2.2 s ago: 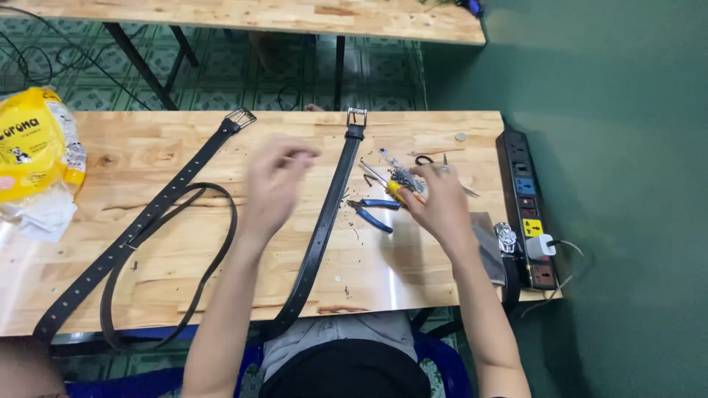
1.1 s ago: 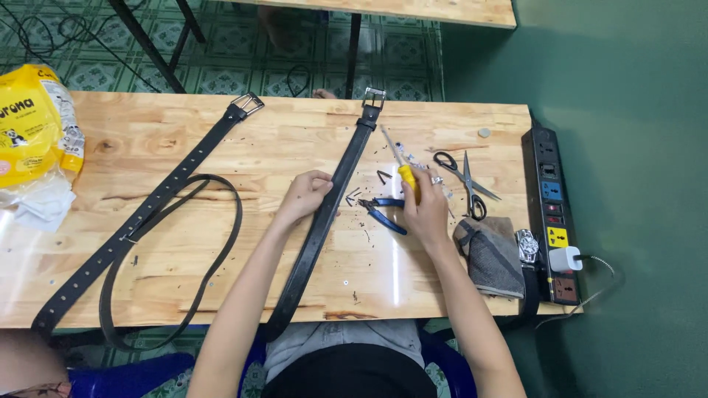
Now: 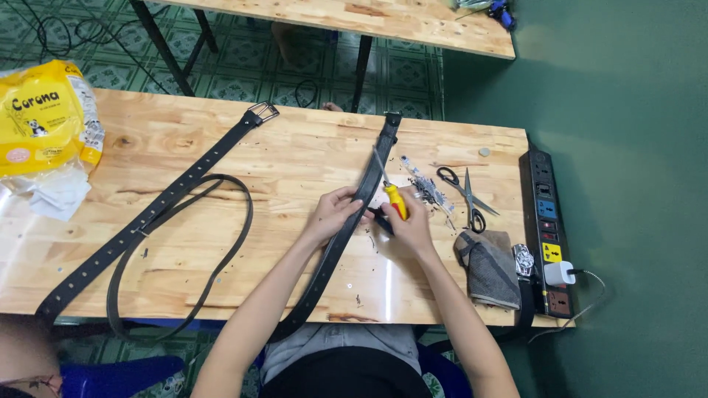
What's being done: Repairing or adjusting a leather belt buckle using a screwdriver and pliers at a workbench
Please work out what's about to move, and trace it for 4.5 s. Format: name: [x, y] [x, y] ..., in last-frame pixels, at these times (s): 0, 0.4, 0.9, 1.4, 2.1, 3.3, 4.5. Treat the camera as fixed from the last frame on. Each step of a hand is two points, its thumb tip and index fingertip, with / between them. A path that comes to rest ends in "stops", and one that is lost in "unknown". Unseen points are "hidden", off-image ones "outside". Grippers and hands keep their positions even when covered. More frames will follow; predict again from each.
plain black leather belt: [351, 223] [323, 217] [322, 216] [324, 218] stops
yellow and red screwdriver: [393, 193] [392, 200] [383, 205] [380, 204] [376, 203] [370, 201] [350, 187]
left hand: [362, 203]/[365, 192] [335, 181]/[336, 180] [329, 178]/[335, 179] [331, 180]/[334, 176] [336, 183]/[338, 172] [335, 186]/[336, 173] [339, 191]/[343, 175]
right hand: [380, 208]/[384, 199] [393, 212]/[393, 195] [386, 214]/[384, 200] [391, 209]/[380, 208] [386, 212]/[377, 204] [370, 205]/[369, 200] [344, 192]/[346, 180]

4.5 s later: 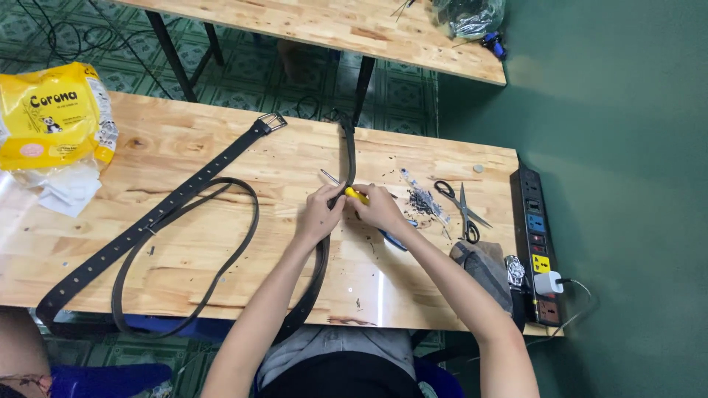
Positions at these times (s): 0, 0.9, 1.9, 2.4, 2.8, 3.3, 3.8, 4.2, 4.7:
plain black leather belt: [332, 221] [352, 227] [355, 230] [355, 230] [355, 230] [351, 227] stops
yellow and red screwdriver: [353, 193] [365, 219] [367, 227] [368, 227] [373, 226] stops
left hand: [343, 197]/[347, 182] [314, 174]/[366, 203] [337, 178]/[358, 211] [341, 176]/[358, 211] [341, 175]/[356, 211] [347, 182]/[354, 209] [348, 189]/[351, 207] [342, 189]/[348, 206] [344, 196]/[351, 210]
right hand: [347, 198]/[349, 188] [373, 234]/[366, 217] [365, 236]/[374, 227] [366, 235]/[375, 227] [371, 235]/[379, 227] [372, 234]/[381, 226] [371, 233]/[382, 225] [375, 229]/[387, 222] [379, 233]/[386, 230]

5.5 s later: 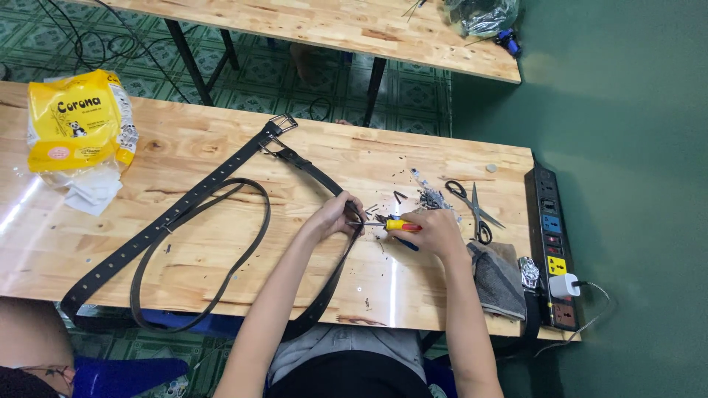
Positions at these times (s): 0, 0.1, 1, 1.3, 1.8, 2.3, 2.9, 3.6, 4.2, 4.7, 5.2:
yellow and red screwdriver: [392, 224] [391, 223] [393, 229] [397, 232] [398, 234] [400, 240] [402, 255] [403, 259] [405, 266] [441, 270] [451, 214]
left hand: [355, 198]/[363, 211] [353, 197]/[361, 210] [355, 200]/[364, 212] [359, 204]/[363, 214] [358, 201]/[363, 213] [360, 202]/[365, 215] [366, 207]/[370, 223] [368, 208]/[370, 224] [367, 209]/[372, 225] [356, 205]/[367, 219] [363, 225]/[369, 214]
right hand: [392, 232]/[403, 221] [397, 230]/[405, 221] [398, 238]/[403, 234] [401, 239]/[407, 245] [403, 245]/[407, 233] [402, 252]/[405, 247] [410, 275]/[410, 264] [422, 272]/[415, 260] [416, 267]/[414, 288] [447, 290]/[453, 268] [446, 227]/[463, 223]

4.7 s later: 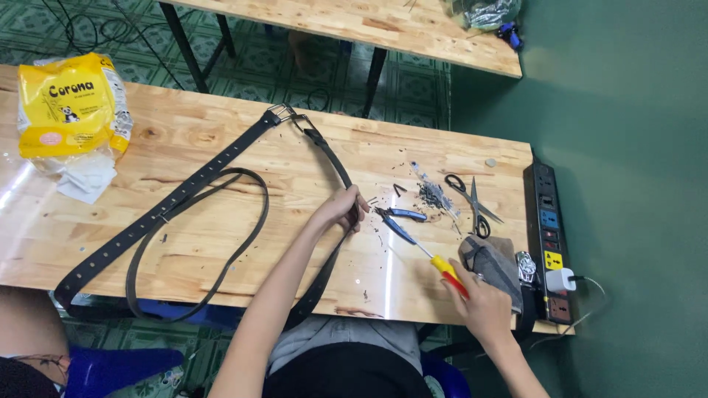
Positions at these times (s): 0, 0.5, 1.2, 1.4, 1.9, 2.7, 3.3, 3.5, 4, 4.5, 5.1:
plain black leather belt: [353, 224] [353, 226] [344, 226] [338, 220] [338, 222] [350, 226] [345, 226] [349, 227] [355, 225] [354, 225] [363, 227]
yellow and red screwdriver: [439, 263] [451, 208] [430, 195] stops
left hand: [355, 197]/[366, 211] [362, 218]/[368, 206] [359, 206]/[358, 191] [352, 190]/[349, 178] [355, 186]/[353, 177] [362, 183]/[358, 173] [353, 181]/[353, 172] [353, 182]/[353, 170] [352, 183]/[352, 160] [353, 187]/[361, 158] [372, 207]/[371, 198]
right hand: [445, 283]/[452, 262] [445, 221]/[462, 217] [429, 206]/[441, 200] [426, 209]/[439, 201] [375, 207]/[372, 197] [359, 210]/[357, 205] [358, 212]/[349, 201] [355, 212]/[348, 201] [355, 213]/[357, 202] [351, 221]/[356, 202] [364, 211]/[373, 198]

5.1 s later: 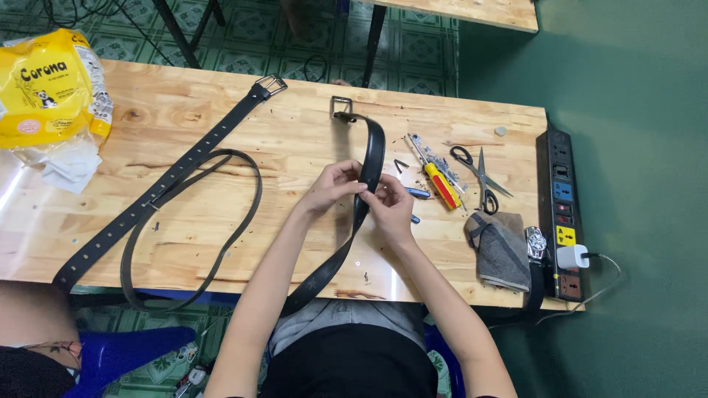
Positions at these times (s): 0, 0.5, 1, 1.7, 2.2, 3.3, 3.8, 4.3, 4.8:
plain black leather belt: [361, 208] [362, 201] [357, 197] [356, 200] [351, 199] stops
blue-handled cutting pliers: [413, 197] [413, 197] [413, 197] [407, 193] [404, 190] [395, 187] [395, 190] [392, 192] [385, 189]
left hand: [369, 187]/[369, 177] [368, 179]/[372, 169] [371, 173]/[379, 175] [380, 191]/[380, 182] [374, 176]/[366, 174] [371, 171]/[365, 174] [372, 173]/[366, 174] [369, 170]/[366, 174] [366, 168]/[364, 172]
right hand: [362, 191]/[372, 176] [375, 184]/[396, 153] [369, 188]/[390, 160] [376, 189]/[380, 172] [375, 192]/[395, 175] [383, 188]/[391, 168] [383, 188]/[391, 172] [380, 188]/[387, 173] [380, 185]/[376, 179]

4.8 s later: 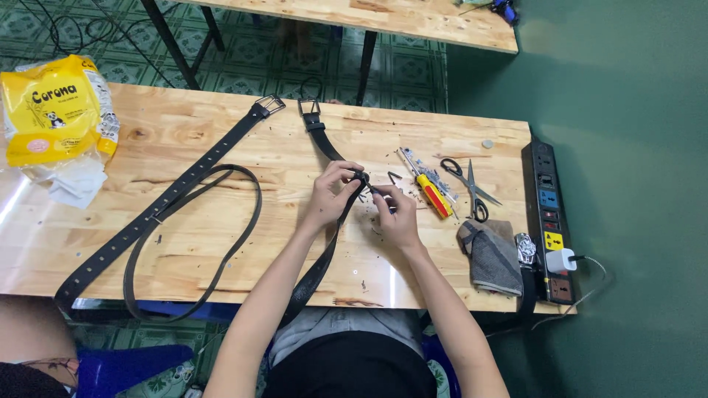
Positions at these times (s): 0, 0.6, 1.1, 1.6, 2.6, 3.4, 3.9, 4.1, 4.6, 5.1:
plain black leather belt: [346, 207] [349, 208] [365, 212] [364, 212] [354, 209] [360, 210] [364, 210] [363, 210] [359, 215] [355, 214]
blue-handled cutting pliers: [379, 195] [372, 205] [399, 191] [400, 188] [389, 189] [371, 203] [371, 206] [376, 203] [389, 192] [390, 190]
left hand: [362, 178]/[359, 182] [361, 176]/[362, 180] [376, 188]/[375, 192] [372, 194]/[363, 198] [357, 181]/[353, 181] [364, 179]/[360, 162] [363, 180]/[360, 172] [352, 170]/[350, 163] [373, 198]/[367, 172] [369, 201]/[359, 178]
right hand: [375, 194]/[371, 189] [382, 188]/[365, 197] [412, 179]/[392, 181] [415, 178]/[396, 181] [406, 182]/[393, 181] [375, 193]/[368, 195] [375, 196]/[365, 196] [383, 191]/[370, 194] [398, 183]/[387, 183] [398, 186]/[393, 184]

